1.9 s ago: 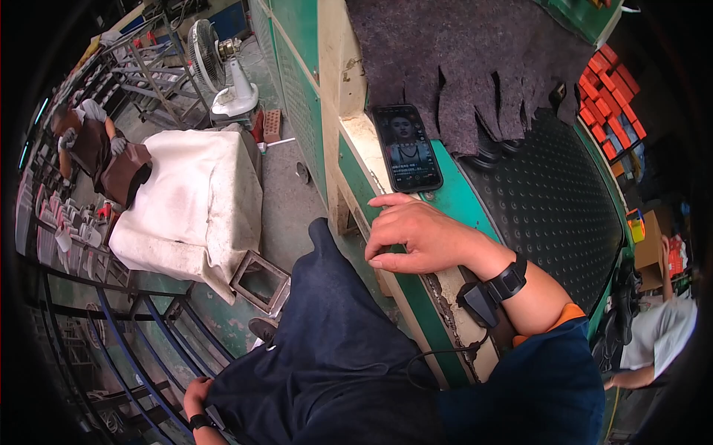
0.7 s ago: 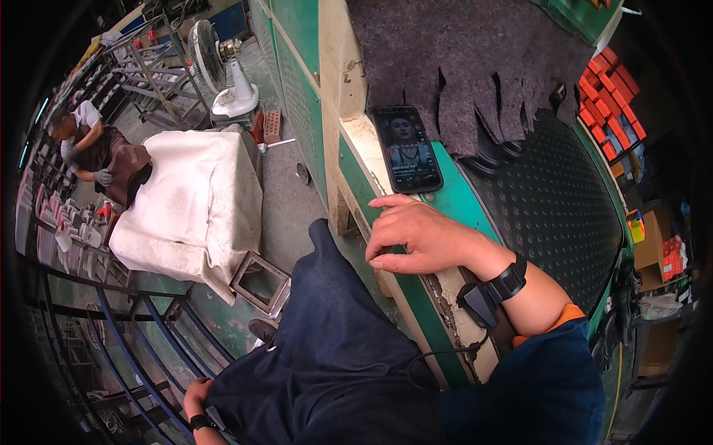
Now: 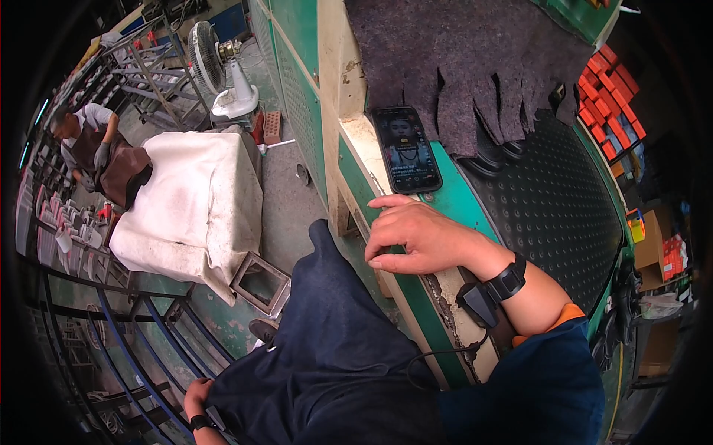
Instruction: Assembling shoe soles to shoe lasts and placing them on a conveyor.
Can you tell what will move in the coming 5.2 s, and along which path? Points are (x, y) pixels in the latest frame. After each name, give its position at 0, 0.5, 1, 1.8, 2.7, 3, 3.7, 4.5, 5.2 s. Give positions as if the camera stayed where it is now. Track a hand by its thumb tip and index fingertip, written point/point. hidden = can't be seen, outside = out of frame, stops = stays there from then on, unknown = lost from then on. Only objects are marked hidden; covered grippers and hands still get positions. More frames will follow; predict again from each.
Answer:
black leather shoe: (488, 158) (488, 158) (488, 158) (478, 148) (495, 161) (524, 218) (293, 359) (290, 358) (287, 369)
green shoe last: hidden hidden hidden (474, 84) (495, 112) (538, 168) (257, 318) hidden hidden
left hand: (211, 381)/(210, 381) (212, 381)/(210, 381) (212, 378)/(209, 378) (212, 375)/(209, 376) (210, 376)/(207, 373) (208, 371)/(202, 361) (248, 390)/(269, 325) (261, 368)/(282, 354) (236, 337)/(242, 325)

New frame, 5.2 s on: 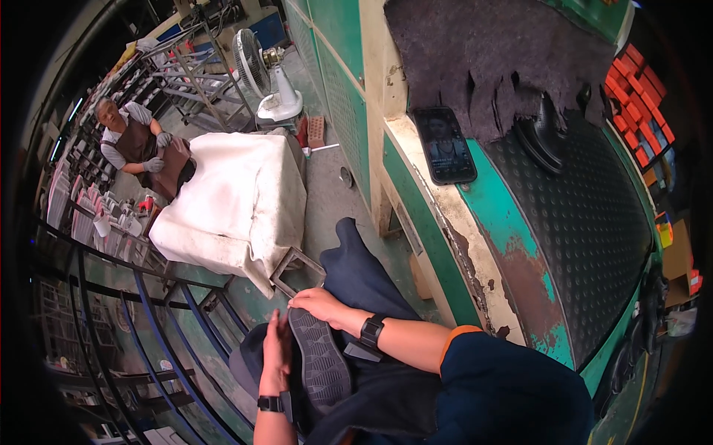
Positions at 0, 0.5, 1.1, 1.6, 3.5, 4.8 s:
black leather shoe: (320, 356) (316, 359) (315, 370) (316, 374) (313, 366) (222, 407)
left hand: (274, 320)/(280, 311) (256, 311)/(275, 301) (272, 327)/(289, 315) (263, 330)/(282, 319) (292, 393)/(292, 362) outside/(200, 406)
right hand: (291, 302)/(291, 310) (282, 315)/(279, 321) (280, 329)/(279, 332) (274, 329)/(271, 335) (289, 301)/(286, 307) (216, 311)/(221, 319)

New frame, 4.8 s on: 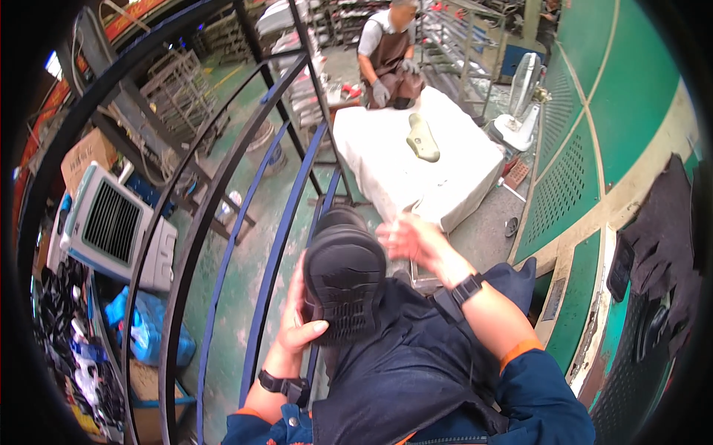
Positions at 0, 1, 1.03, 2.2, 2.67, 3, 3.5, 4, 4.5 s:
black leather shoe: (344, 278) (238, 98) (233, 89) hidden hidden hidden hidden hidden hidden
black leather shoe: (649, 330) hidden hidden (643, 328) (665, 355) (465, 313) (419, 315) (399, 320) (390, 322)
left hand: (325, 326)/(309, 257) (298, 132)/(290, 126) (286, 120)/(279, 109) (402, 251)/(412, 244) (521, 304)/(538, 274) (450, 297)/(469, 284) (410, 292)/(432, 299) (396, 299)/(412, 303) (426, 249)/(433, 263)
right hand: (403, 212)/(388, 220) (390, 238)/(371, 223) (389, 239)/(371, 227) (652, 311)/(653, 324) unknown

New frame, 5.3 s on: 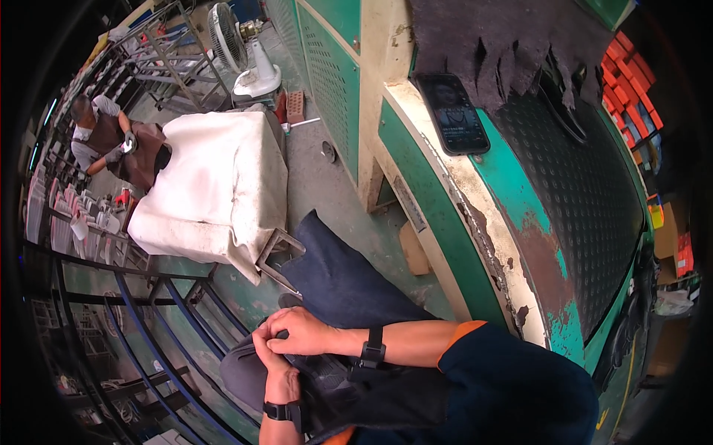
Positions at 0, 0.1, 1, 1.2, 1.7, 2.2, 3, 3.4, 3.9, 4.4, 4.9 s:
black leather shoe: (317, 373) (319, 371) (308, 355) (303, 354) (300, 363) (299, 377) (217, 385) (199, 421) hidden hidden hidden
green shoe last: hidden hidden hidden hidden hidden hidden (290, 276) (123, 145) stops
black leather shoe: (564, 113) (564, 113) (564, 113) (564, 113) (564, 113) (564, 113) (564, 113) (564, 113) (568, 118) (571, 122) (575, 126)
left hand: (259, 325)/(282, 312) (262, 327)/(286, 314) (258, 331)/(281, 318) (276, 360)/(306, 346) (277, 372)/(309, 352) (283, 394)/(311, 371) (232, 434)/(228, 379) outside/(181, 434) (128, 414)/(120, 427) (136, 391)/(115, 381) (198, 386)/(192, 372)
right hand: (272, 346)/(270, 339) (274, 348)/(272, 342) (262, 304)/(261, 316) (261, 284)/(254, 299) (266, 295)/(262, 297) (261, 303)/(249, 307) (283, 301)/(274, 320) (202, 325)/(211, 338) (166, 412)/(152, 392) (499, 39)/(478, 23) (557, 102)/(566, 96)

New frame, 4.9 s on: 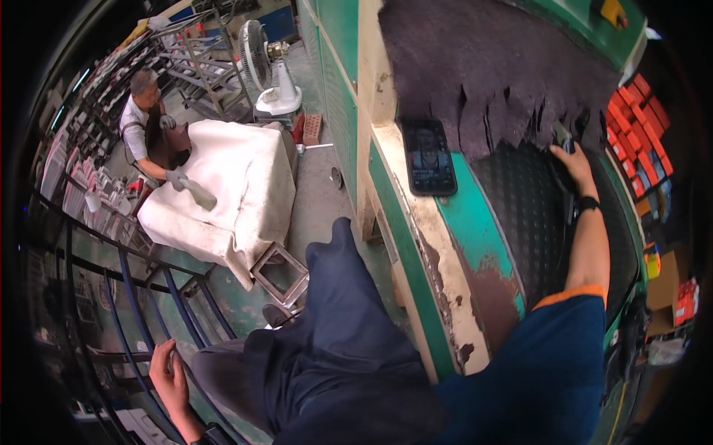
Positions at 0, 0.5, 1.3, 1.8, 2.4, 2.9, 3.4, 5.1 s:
black leather shoe: (563, 172) (557, 193) (290, 343) (287, 351) (289, 351) (290, 354) (281, 367) (267, 366)
green shoe last: (563, 138) (568, 152) hidden hidden hidden hidden hidden (277, 312)
left hand: (172, 357)/(169, 344) (274, 354)/(278, 343) (264, 342)/(297, 335) (244, 312)/(250, 305) (248, 309)/(275, 302) (256, 306)/(280, 305) (245, 302)/(264, 297) (240, 384)/(275, 363)
right hand: (552, 148)/(564, 142) (557, 174)/(573, 185) (291, 274)/(284, 275) (266, 298)/(263, 301) (273, 293)/(269, 298) (270, 295)/(266, 303) (251, 316)/(253, 318) (263, 298)/(261, 301)

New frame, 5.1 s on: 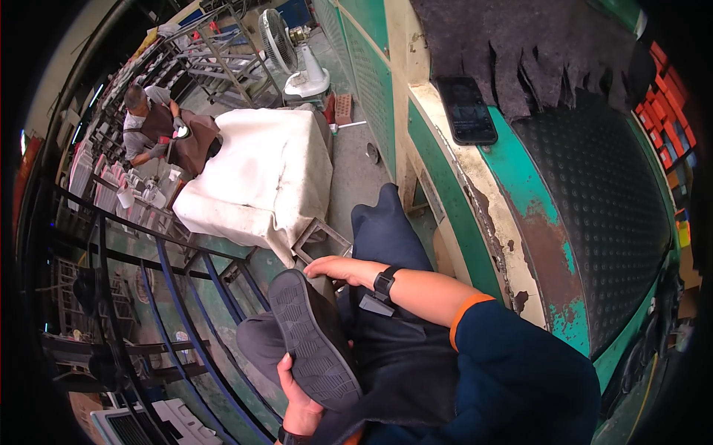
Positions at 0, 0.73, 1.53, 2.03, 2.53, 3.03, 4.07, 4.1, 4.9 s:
black leather shoe: (313, 339) (218, 370) (89, 300) (92, 297) hidden hidden hidden hidden hidden
green shoe last: (322, 288) (287, 259) (250, 195) stops
black shoe on green last: hidden hidden hidden hidden hidden hidden (522, 111) (522, 108) (532, 98)
left hand: (286, 356)/(323, 333) (228, 409)/(224, 353) (126, 315)/(108, 320) (90, 301)/(81, 293) (286, 277)/(281, 266) (267, 303)/(262, 292) (251, 327)/(248, 325) (251, 325)/(248, 323) (254, 331)/(251, 326)
right hand: (308, 271)/(306, 274) (280, 271)/(271, 270) (185, 327)/(176, 316) (263, 314)/(261, 312) (327, 256)/(325, 253) (339, 266)/(337, 261) (499, 58)/(512, 48) (500, 56)/(513, 48) (529, 126)/(545, 77)

